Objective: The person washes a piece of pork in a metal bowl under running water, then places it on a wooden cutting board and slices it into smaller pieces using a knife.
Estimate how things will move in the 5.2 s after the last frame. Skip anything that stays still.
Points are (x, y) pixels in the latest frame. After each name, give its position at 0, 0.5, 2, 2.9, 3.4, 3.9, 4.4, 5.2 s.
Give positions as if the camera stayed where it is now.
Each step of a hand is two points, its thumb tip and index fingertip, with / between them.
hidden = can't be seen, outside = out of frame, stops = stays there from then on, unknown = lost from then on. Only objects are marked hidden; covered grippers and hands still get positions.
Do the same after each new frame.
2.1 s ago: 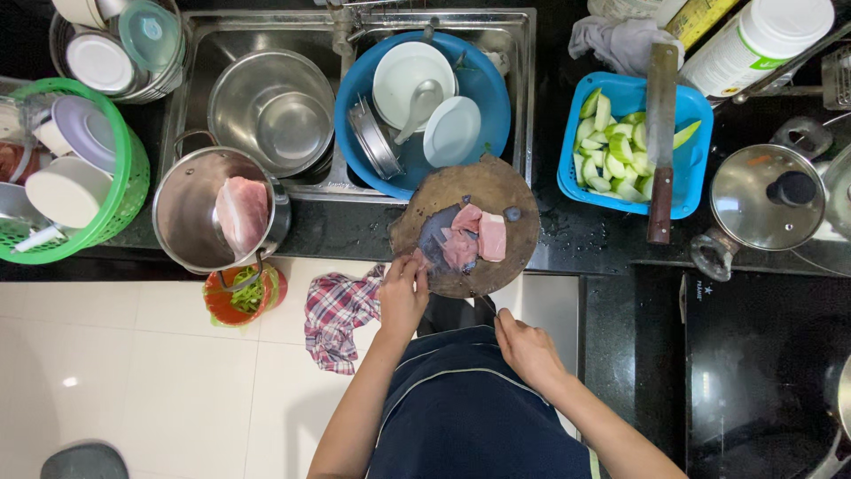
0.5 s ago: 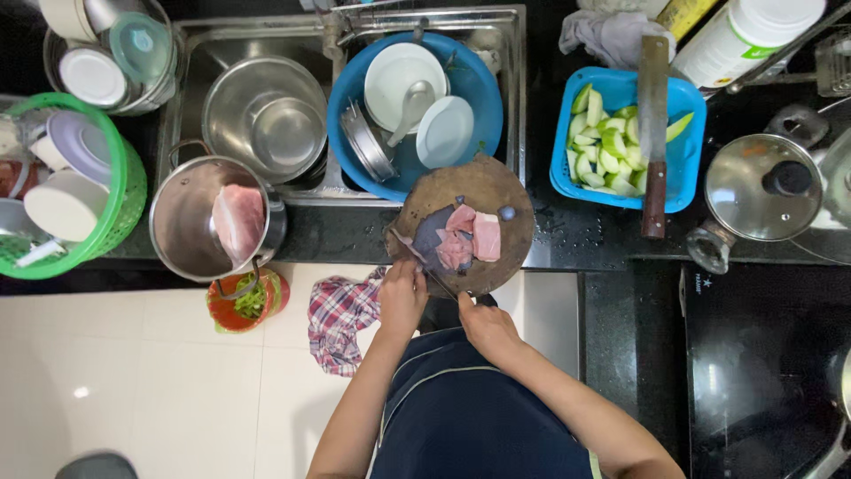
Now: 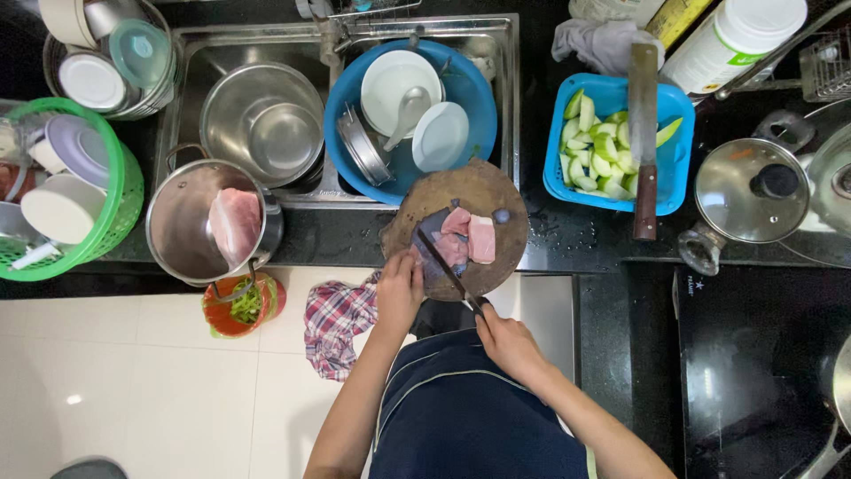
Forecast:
knife with green and black handle: (456, 282) (457, 302) (426, 271) (427, 275) (457, 294) (445, 304) (436, 288) (449, 301)
right hand: (478, 320)/(484, 313) (477, 332)/(485, 326) (452, 309)/(454, 294) (452, 314)/(455, 303) (480, 331)/(485, 323) (462, 333)/(468, 328) (461, 325)/(464, 314) (467, 334)/(473, 328)

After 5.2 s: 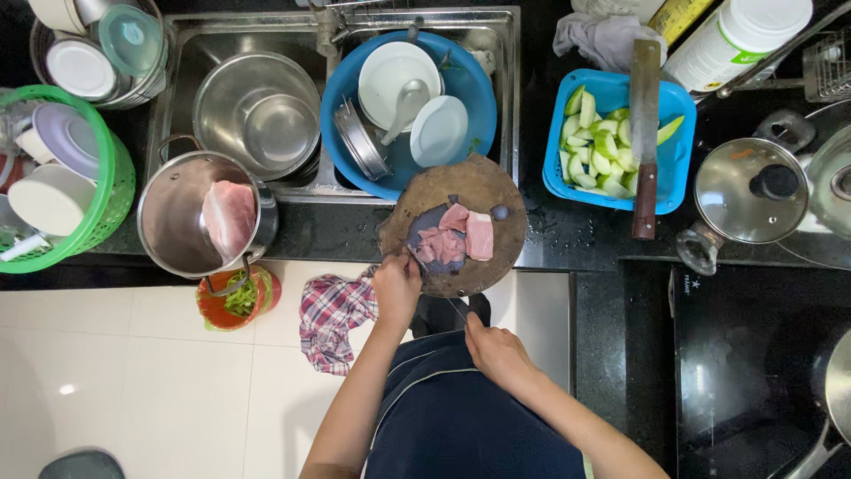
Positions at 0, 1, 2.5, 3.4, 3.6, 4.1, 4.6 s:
knife with green and black handle: (449, 298) (435, 281) (444, 297) (427, 281) (436, 290) (449, 291) (445, 288)
left hand: (412, 258)/(410, 261) (409, 262)/(406, 260) (407, 258)/(404, 256) (405, 261)/(402, 262) (404, 261)/(401, 259) (394, 265)/(394, 259) (402, 266)/(401, 262)
right hand: (467, 331)/(473, 325) (457, 317)/(464, 313) (460, 327)/(466, 319) (442, 309)/(445, 295) (454, 323)/(458, 312) (472, 327)/(475, 319) (468, 326)/(474, 317)

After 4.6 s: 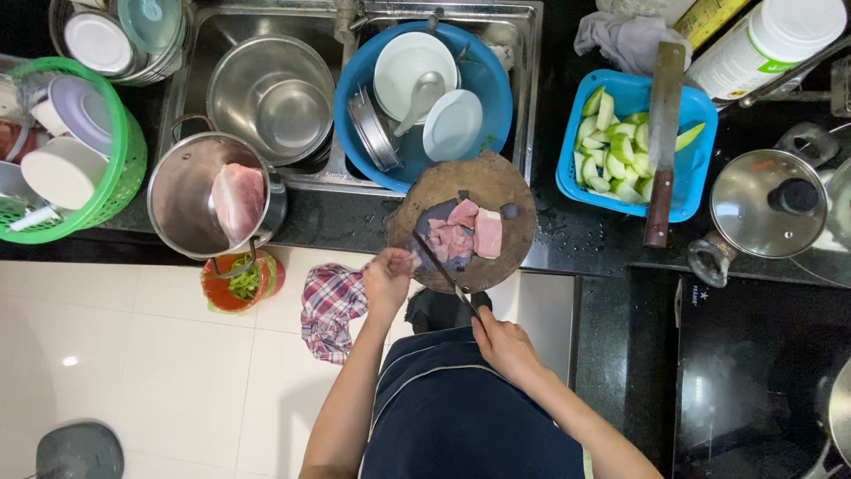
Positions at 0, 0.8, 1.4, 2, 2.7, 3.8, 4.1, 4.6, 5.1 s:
knife with green and black handle: (453, 285) (456, 292) (479, 286) (504, 273) (485, 268) (492, 303) (507, 299) (510, 288) (512, 280)
small strip of pork: (407, 262) (408, 258) (439, 239) hidden hidden hidden hidden hidden hidden
small pink pork chunk: (464, 213) (464, 213) (464, 213) (465, 213) (407, 255) (428, 254) (419, 258) (426, 260) (413, 256)
pile of thin pork slices: (449, 241) (449, 241) (449, 241) (449, 241) (456, 217) stops
left hand: (411, 260)/(410, 256) (407, 263)/(404, 254) (433, 247)/(438, 237) (470, 226)/(466, 209) (417, 257)/(409, 243) (431, 221)/(426, 217) (423, 258)/(405, 242) (436, 270)/(421, 256) (423, 268)/(405, 244)
right hand: (475, 324)/(481, 316) (475, 327)/(482, 323) (490, 315)/(500, 316) (513, 315)/(521, 320) (497, 296)/(503, 292) (513, 347)/(521, 345) (527, 343)/(533, 344) (529, 332)/(535, 330) (527, 326)/(531, 329)

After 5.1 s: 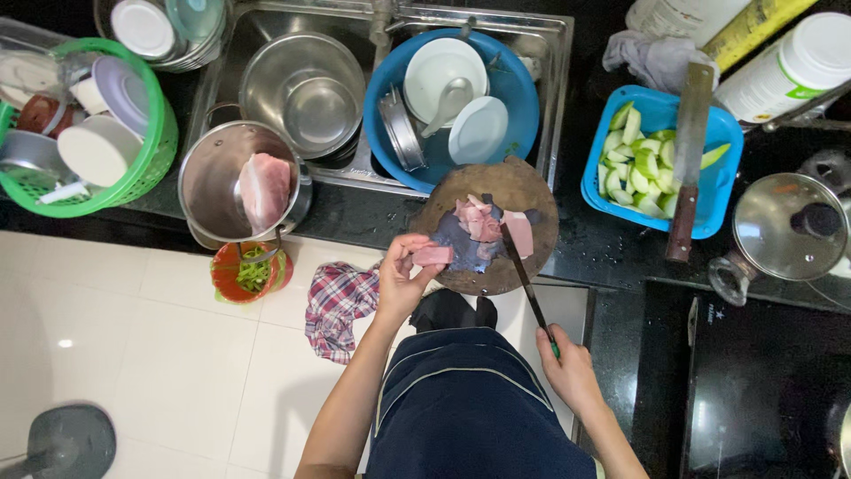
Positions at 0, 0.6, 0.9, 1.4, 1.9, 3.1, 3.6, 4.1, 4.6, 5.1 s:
knife with green and black handle: (527, 286) (488, 289) (479, 295) (469, 286) (456, 265) (484, 295) (449, 258) (469, 289) (462, 280) (466, 288)
left hand: (440, 269)/(424, 244) (438, 255)/(434, 241) (446, 251)/(442, 240) (442, 257)/(437, 248) (442, 255)/(439, 249) (443, 253)/(439, 246) (441, 255)/(437, 249) (440, 255)/(435, 250) (439, 252)/(435, 246) (436, 260)/(434, 250)
right hand: (540, 333)/(543, 336) (507, 327)/(510, 321) (496, 330)/(500, 317) (496, 339)/(499, 329) (477, 311)/(478, 299) (504, 336)/(510, 331) (471, 301)/(471, 285) (495, 336)/(498, 324) (482, 322)/(483, 307) (499, 341)/(499, 331)

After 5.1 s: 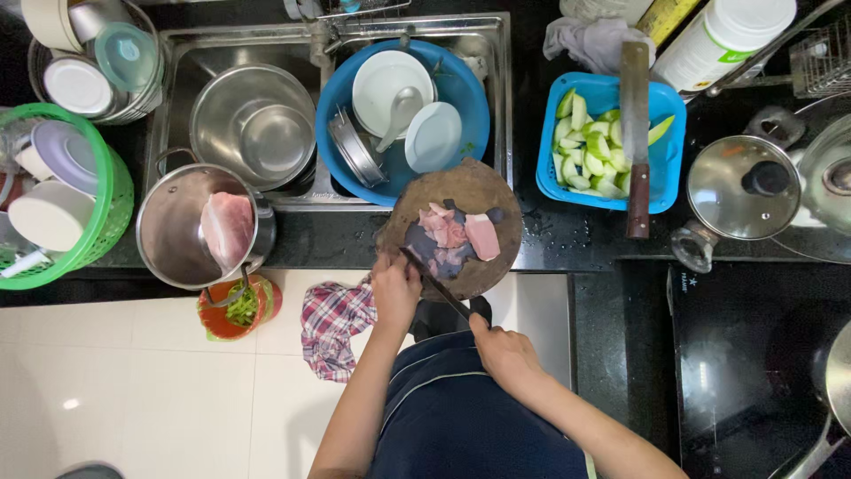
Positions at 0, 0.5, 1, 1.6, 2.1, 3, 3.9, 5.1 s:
right hand: (484, 339)/(483, 329) (471, 322)/(470, 308) (475, 332)/(477, 321) (475, 329)/(473, 313) (474, 332)/(472, 318) (477, 338)/(479, 326) (476, 336)/(477, 324) (478, 315)/(483, 308)

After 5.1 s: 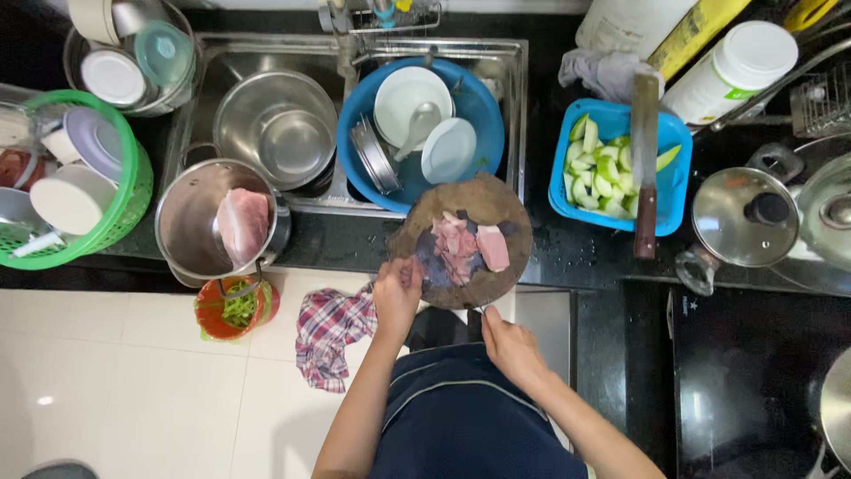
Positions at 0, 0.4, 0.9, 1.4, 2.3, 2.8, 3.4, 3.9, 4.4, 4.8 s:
knife with green and black handle: (465, 290) (464, 285) (449, 304) (454, 304) (432, 286) (462, 300) (452, 306) (452, 298) (461, 288) (459, 286)
right hand: (484, 325)/(489, 318) (483, 321)/(488, 313) (480, 348)/(482, 337) (484, 349)/(485, 335) (464, 324)/(460, 306) (487, 337)/(493, 333) (480, 342)/(484, 336) (475, 335)/(480, 324) (480, 329)/(487, 322) (481, 329)/(489, 327)

